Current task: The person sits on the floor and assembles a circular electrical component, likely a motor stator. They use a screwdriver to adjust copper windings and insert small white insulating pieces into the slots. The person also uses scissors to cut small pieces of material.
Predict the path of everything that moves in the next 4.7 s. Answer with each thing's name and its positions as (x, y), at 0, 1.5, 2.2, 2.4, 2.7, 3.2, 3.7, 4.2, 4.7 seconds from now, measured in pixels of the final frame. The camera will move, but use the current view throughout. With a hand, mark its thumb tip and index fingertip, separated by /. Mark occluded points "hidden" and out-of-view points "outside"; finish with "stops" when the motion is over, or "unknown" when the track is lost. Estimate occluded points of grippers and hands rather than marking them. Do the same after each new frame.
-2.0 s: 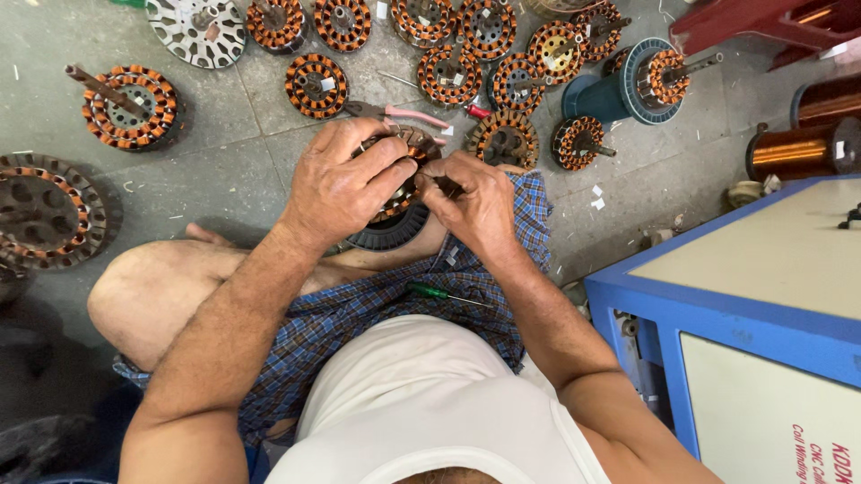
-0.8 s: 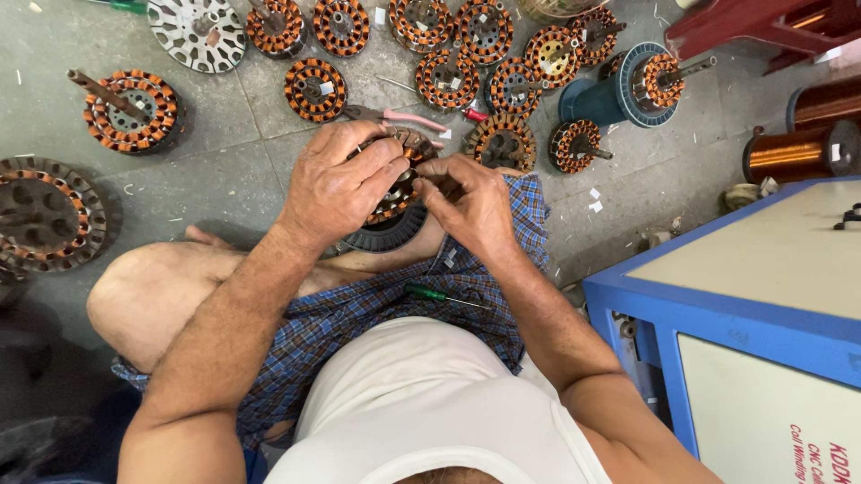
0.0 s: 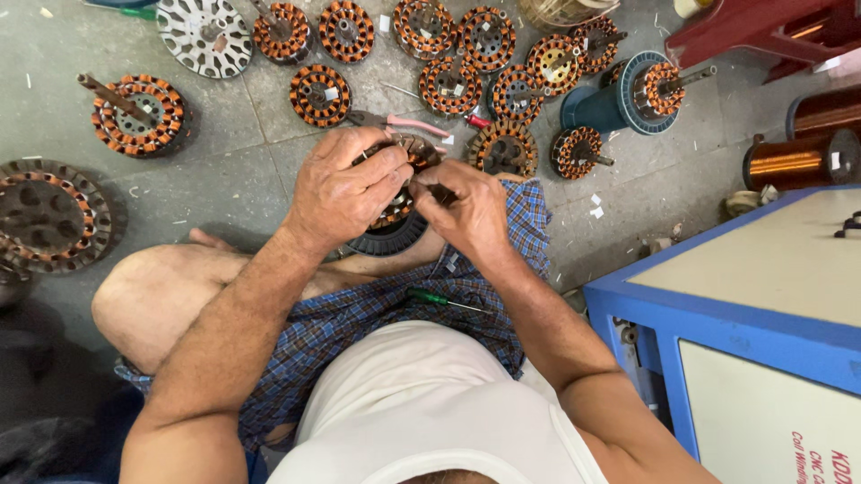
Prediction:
left hand: (400, 184)/(406, 167) (398, 177)/(402, 163) (395, 175)/(395, 165) (394, 171)/(394, 163) (397, 177)/(395, 168) (394, 172)/(391, 122) (386, 150)/(384, 141) (389, 158)/(388, 146) (382, 156)/(394, 134)
right hand: (419, 190)/(421, 183) (422, 175)/(425, 172) (415, 127)/(422, 121) (414, 125)/(423, 119) (400, 131)/(398, 122) (385, 129)/(380, 123) (419, 158)/(388, 154) (422, 145)/(414, 138) (452, 182)/(451, 181)

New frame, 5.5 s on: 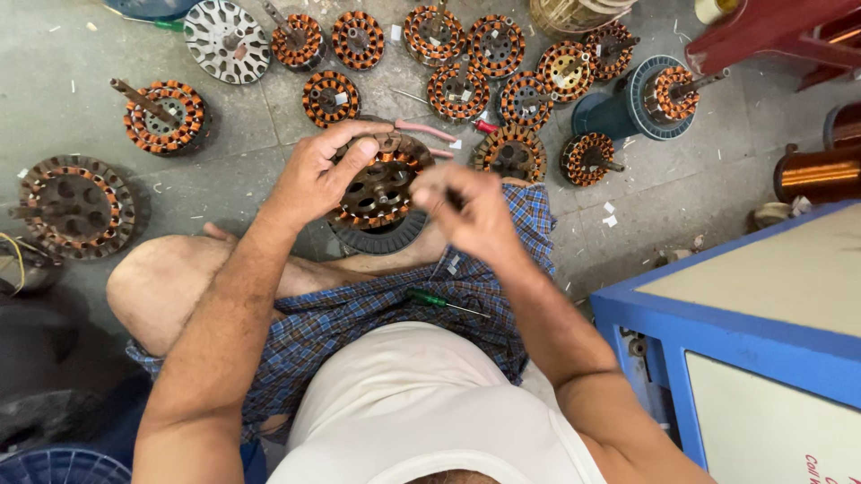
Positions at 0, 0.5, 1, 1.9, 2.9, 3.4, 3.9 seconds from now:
left hand: (375, 145)/(386, 131) (359, 127)/(385, 127) (382, 144)/(386, 127) (381, 152)/(389, 130) (389, 212)/(381, 207) (416, 232)/(417, 225) (411, 250)/(408, 246)
right hand: (416, 191)/(415, 191) (407, 84)/(402, 86) (417, 93)/(414, 94) (420, 172)/(423, 171) (448, 241)/(447, 239) (471, 245)/(469, 241) (444, 219)/(435, 213)

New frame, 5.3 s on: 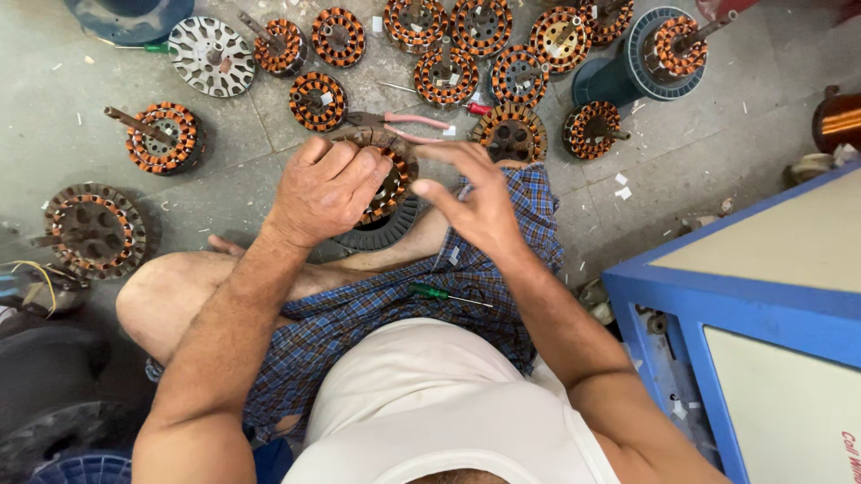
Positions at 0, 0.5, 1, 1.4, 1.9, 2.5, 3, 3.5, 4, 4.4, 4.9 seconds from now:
left hand: (377, 177)/(385, 156) (373, 175)/(380, 155) (365, 167)/(365, 158) (366, 163)/(361, 154) (373, 163)/(374, 155) (373, 168)/(378, 156) (372, 169)/(379, 155) (376, 174)/(379, 157) (377, 165)/(376, 145) (375, 170)/(376, 159) (380, 169)/(377, 157)
right hand: (415, 188)/(420, 152) (398, 170)/(397, 160) (401, 166)/(400, 162) (401, 166)/(399, 161) (402, 167)/(401, 163) (429, 163)/(423, 158) (435, 175)/(433, 150) (394, 175)/(400, 155) (399, 169)/(402, 162) stops

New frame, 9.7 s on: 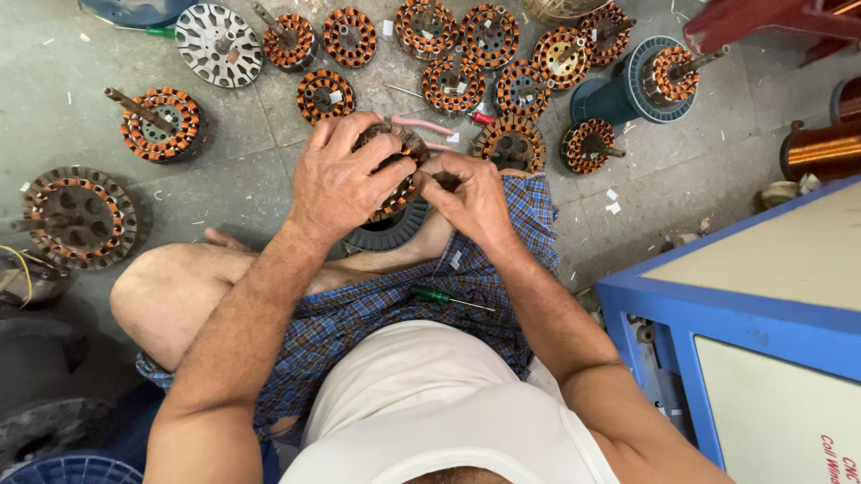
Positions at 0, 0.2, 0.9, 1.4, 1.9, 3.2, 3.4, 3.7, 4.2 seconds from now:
large copper-wound stator with brown slotted rim: (378, 173) (378, 174) (377, 176) (376, 175) (376, 174) (367, 175) (364, 177) (360, 179) (364, 191)
left hand: (400, 174)/(408, 161) (401, 176)/(408, 162) (398, 173)/(402, 158) (395, 171)/(399, 155) (392, 170)/(394, 154) (298, 143)/(292, 124) (312, 158)/(316, 154) (323, 193)/(322, 180) (354, 242)/(333, 237)
right hand: (422, 181)/(422, 175) (428, 171)/(424, 167) (417, 169)/(417, 164) (427, 144)/(432, 144) (421, 121)/(422, 120) (440, 138)/(440, 140) (421, 207)/(426, 183) (415, 199)/(412, 169) (383, 144)/(363, 137)

